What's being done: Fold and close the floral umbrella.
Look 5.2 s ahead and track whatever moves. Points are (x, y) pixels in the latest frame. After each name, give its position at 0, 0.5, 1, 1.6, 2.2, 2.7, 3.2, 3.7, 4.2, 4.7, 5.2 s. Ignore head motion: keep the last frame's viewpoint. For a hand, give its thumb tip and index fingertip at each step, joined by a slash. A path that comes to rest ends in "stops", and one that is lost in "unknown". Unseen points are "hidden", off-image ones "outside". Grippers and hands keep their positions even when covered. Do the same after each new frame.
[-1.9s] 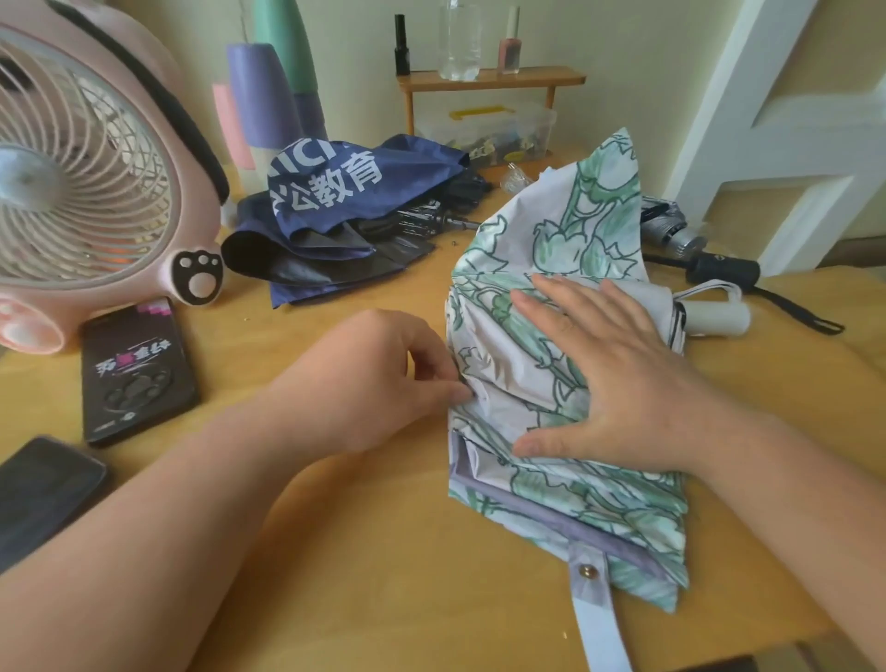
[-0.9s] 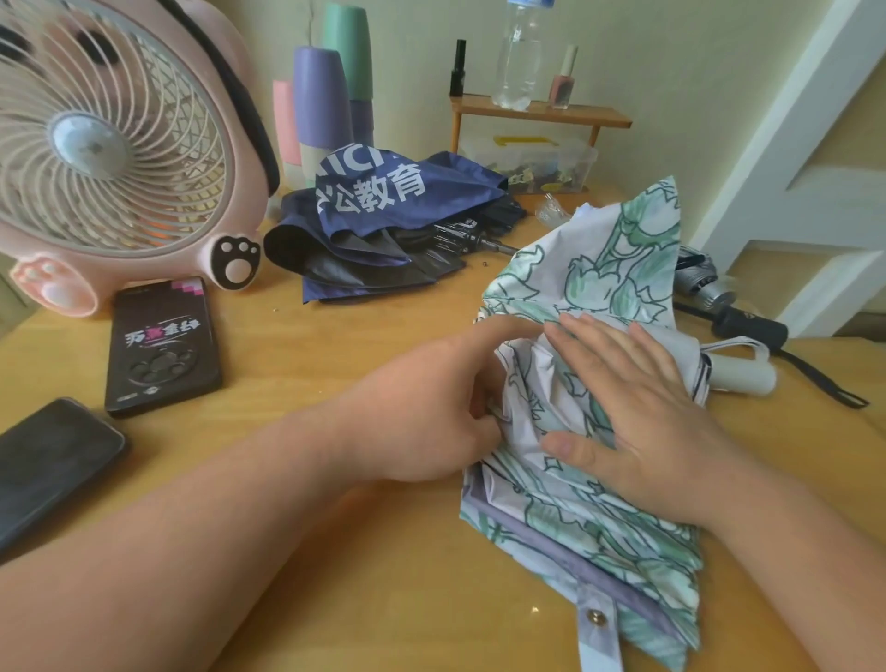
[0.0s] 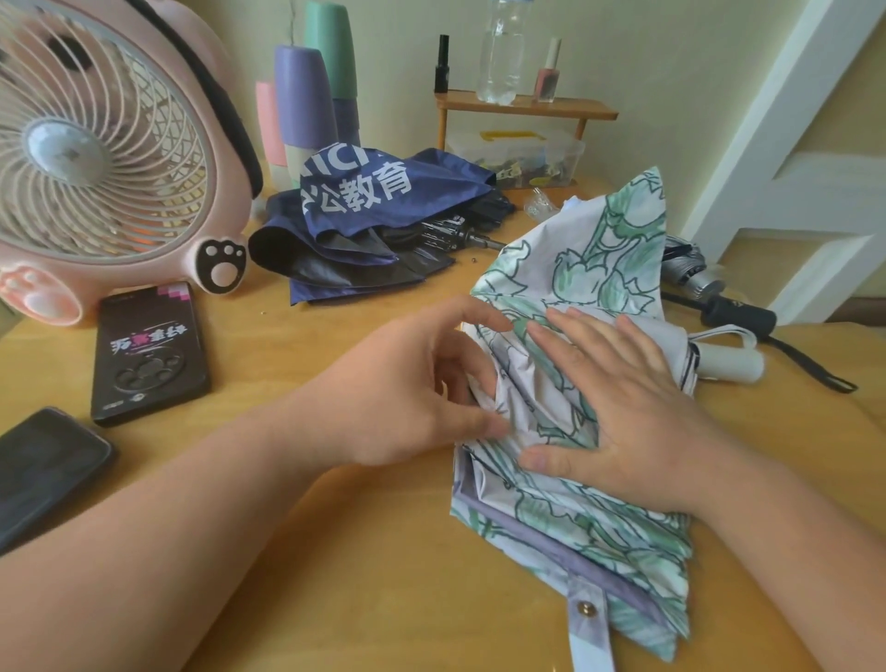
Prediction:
left hand: (514, 429)/(512, 333) (480, 427)/(497, 400) (512, 425)/(457, 447) (492, 371)/(461, 406) (465, 466)/(440, 468) (489, 427)/(479, 423) (488, 455)/(492, 405) (508, 443)/(501, 386) (511, 452)/(521, 374) (492, 500)/(507, 395) (501, 484)/(480, 475)
right hand: (523, 452)/(530, 313) (537, 475)/(532, 319) (520, 343)/(516, 310) (501, 377)/(485, 311) (490, 400)/(501, 301) (491, 401)/(498, 307) (489, 398)/(497, 307) (503, 403)/(496, 308) (506, 414)/(497, 311) (501, 419)/(498, 310) (497, 487)/(494, 315)

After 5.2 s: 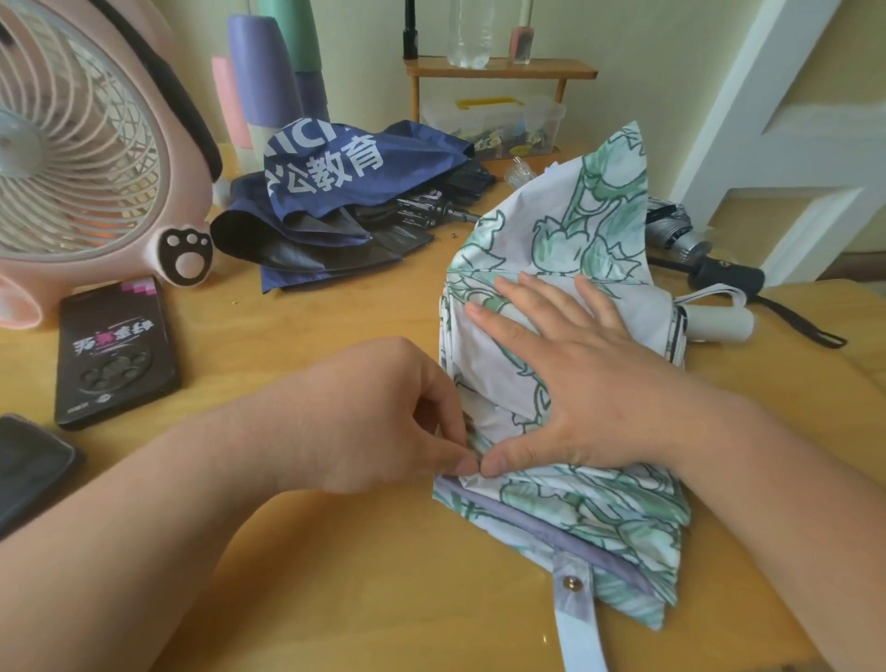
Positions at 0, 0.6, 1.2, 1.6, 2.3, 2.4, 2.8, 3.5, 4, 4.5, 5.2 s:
white and green floral umbrella: (551, 371) (581, 304) (566, 324) (564, 329) (568, 335) (570, 341) (567, 368) (588, 358) (578, 373) (570, 369) (571, 381)
left hand: (483, 462)/(462, 455) (529, 397)/(547, 308) (539, 385)/(559, 396) (597, 424)/(546, 447) (606, 461)/(599, 392) (597, 448)/(597, 397) (467, 235)/(457, 229) (497, 276)/(505, 273) (484, 278)/(489, 254) (474, 273)/(463, 244) (488, 351)/(477, 352)
right hand: (479, 466)/(469, 290) (494, 314)/(491, 282) (657, 98)/(692, 87) (599, 143)/(593, 152) (748, 171)/(736, 101) (729, 278)/(713, 224) (659, 365)/(664, 346) (692, 385)/(686, 355) (690, 362)/(694, 325) (735, 352)/(716, 310) (739, 349)/(719, 308)

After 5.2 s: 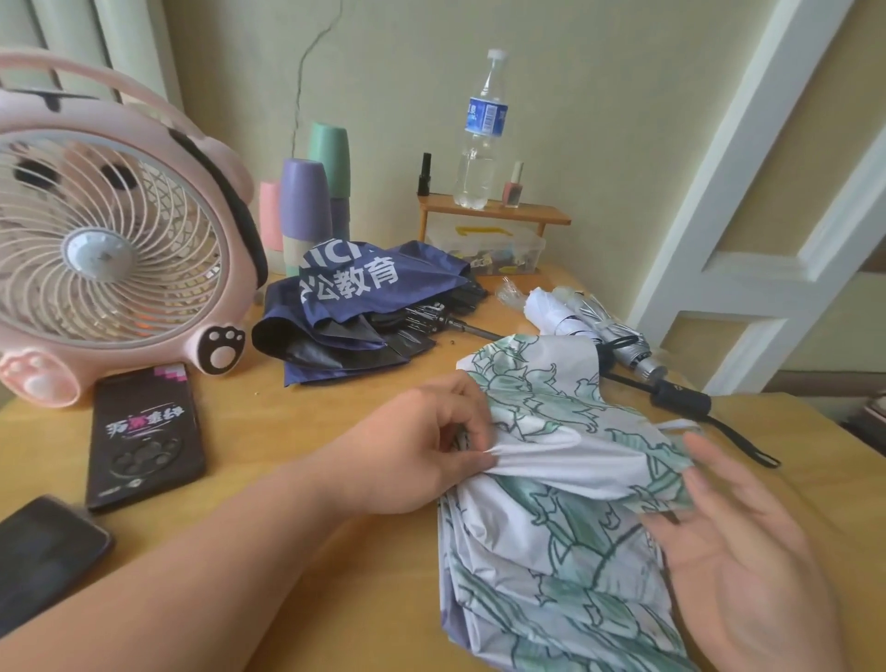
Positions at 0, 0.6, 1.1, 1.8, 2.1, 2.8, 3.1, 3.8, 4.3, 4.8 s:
white and green floral umbrella: (561, 492) (559, 496) (566, 510) (575, 511) (571, 514) (573, 508) (566, 509) (558, 506) (562, 510) (558, 516)
left hand: (491, 459)/(482, 460) (502, 438)/(515, 437) (525, 438)/(534, 432) (485, 423)/(492, 409) (513, 455)/(489, 429) (514, 442)/(508, 445) (483, 498)/(502, 460) (492, 449)/(458, 409) (497, 496)/(491, 455) (482, 466)/(479, 454)
right hand: (689, 475)/(673, 438) (686, 515)/(640, 446) (665, 490)/(638, 447) (664, 484)/(650, 443) (670, 491)/(658, 452) (657, 482)/(655, 451) (659, 482)/(660, 456) (641, 492)/(639, 477) (651, 487)/(647, 472) (639, 497)/(636, 479)

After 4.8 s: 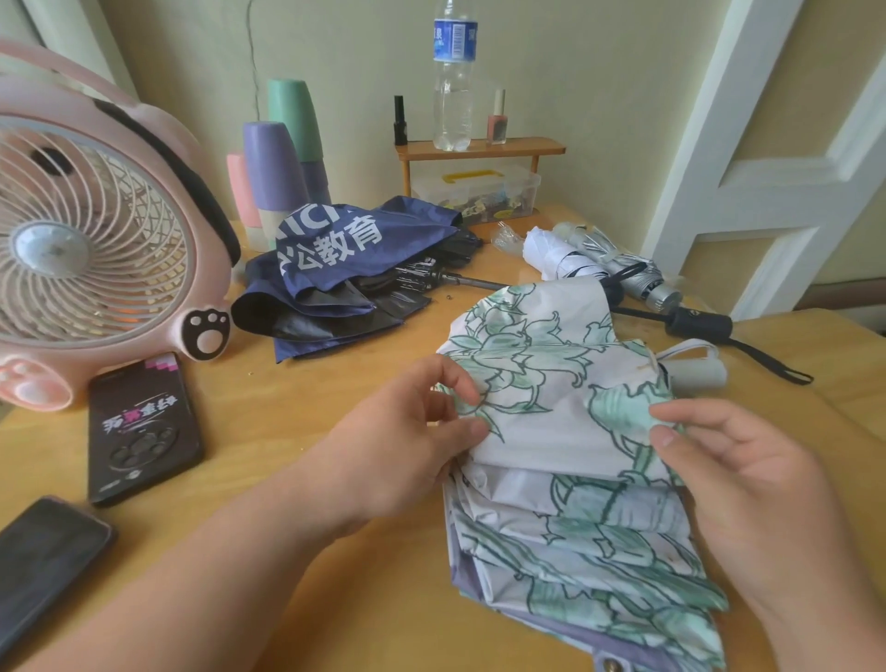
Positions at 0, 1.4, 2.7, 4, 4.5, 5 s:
white and green floral umbrella: (565, 460) (588, 447) (557, 411) (569, 426) stops
left hand: (481, 418)/(474, 405) (615, 426)/(572, 376) (592, 459)/(608, 380) (565, 466)/(544, 406) (592, 444)/(559, 380) (570, 390)/(561, 365)
right hand: (652, 431)/(646, 412) (605, 333)/(601, 333) (553, 285)/(535, 291) (614, 237)/(596, 213) (612, 278)/(601, 252) (604, 275)/(589, 253)

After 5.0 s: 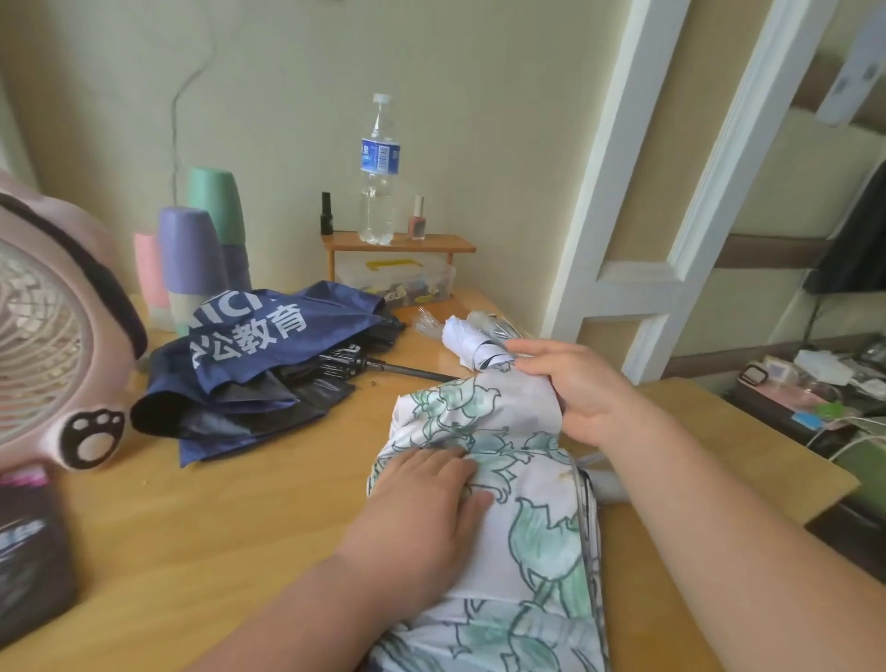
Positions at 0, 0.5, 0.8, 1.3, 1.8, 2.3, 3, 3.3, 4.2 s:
white and green floral umbrella: (491, 520) (479, 556) (483, 555) (485, 551) (487, 552) (483, 549) (490, 566) (490, 578) (498, 594)
left hand: (492, 486)/(482, 456) (398, 440)/(382, 438) (395, 447)/(385, 414) (423, 440)/(423, 403) (407, 456)/(403, 434) (406, 418)/(407, 399) (433, 489)/(444, 401) (412, 492)/(430, 424) (406, 466)/(414, 437)
right hand: (514, 371)/(501, 351) (544, 497)/(541, 482) (555, 502)/(551, 488) (575, 477)/(569, 459) (587, 490)/(578, 472) (583, 487)/(569, 474) (586, 472)/(584, 463) (581, 483)/(581, 466) (577, 510)/(584, 480)

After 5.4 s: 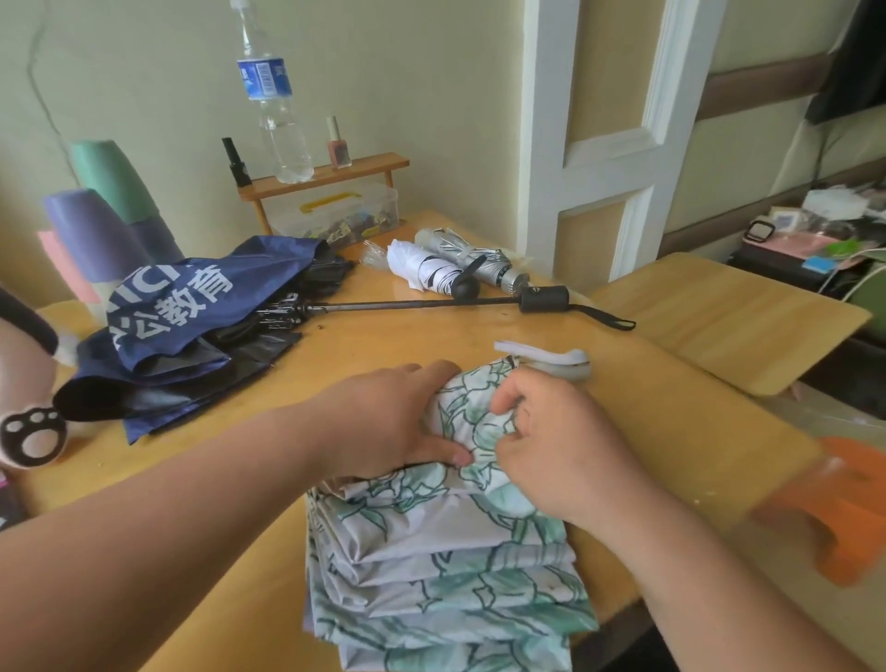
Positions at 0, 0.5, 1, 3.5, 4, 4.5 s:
white and green floral umbrella: (443, 499) (439, 485) (365, 523) (303, 525) (371, 490) (360, 520)
left hand: (478, 458)/(465, 371) (473, 451)/(441, 406) (372, 520)/(394, 450) (266, 630)/(276, 571) (265, 497)/(289, 459) (271, 550)/(279, 509)
right hand: (504, 434)/(494, 412) (469, 444)/(495, 396) (406, 498)/(432, 410) (360, 588)/(317, 517) (392, 548)/(394, 531) (345, 495)/(281, 484)

